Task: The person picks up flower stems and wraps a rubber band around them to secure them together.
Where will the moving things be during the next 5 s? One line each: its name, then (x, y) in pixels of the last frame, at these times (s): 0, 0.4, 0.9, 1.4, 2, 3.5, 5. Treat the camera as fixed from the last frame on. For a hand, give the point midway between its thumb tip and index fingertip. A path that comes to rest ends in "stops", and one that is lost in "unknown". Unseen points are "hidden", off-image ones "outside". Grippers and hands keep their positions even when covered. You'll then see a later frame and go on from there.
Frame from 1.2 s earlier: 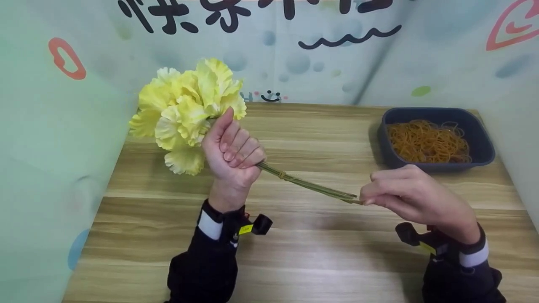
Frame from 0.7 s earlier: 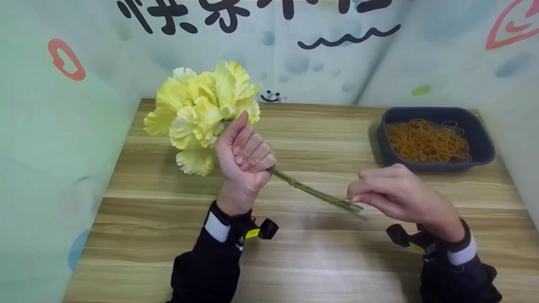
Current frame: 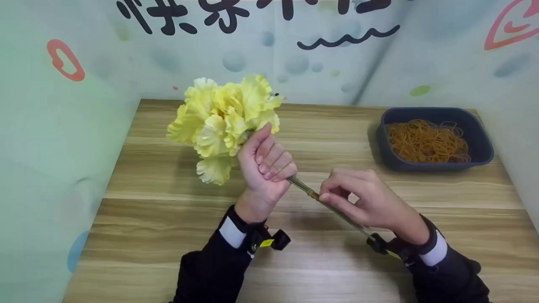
bunch of yellow flowers tied with a rubber band: (236, 131) (217, 135) (215, 133) (218, 132) (223, 129) (267, 76) (311, 108)
left hand: (261, 138) (246, 134) (245, 133) (246, 131) (253, 128) (305, 114) (309, 131)
right hand: (321, 192) (316, 175) (307, 179) (311, 188) (313, 188) (327, 172) (302, 184)

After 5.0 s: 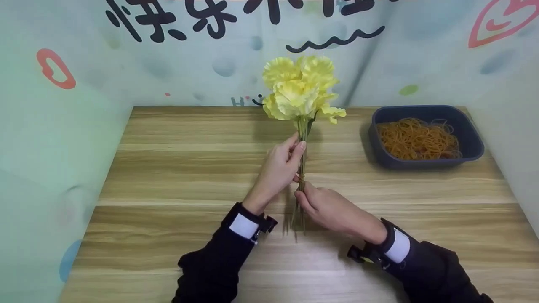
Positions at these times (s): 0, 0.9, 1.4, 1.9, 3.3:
bunch of yellow flowers tied with a rubber band: (302, 109) (299, 132) (298, 135) (298, 136) hidden
left hand: (300, 132) (301, 155) stops
right hand: (295, 185) (298, 197) stops

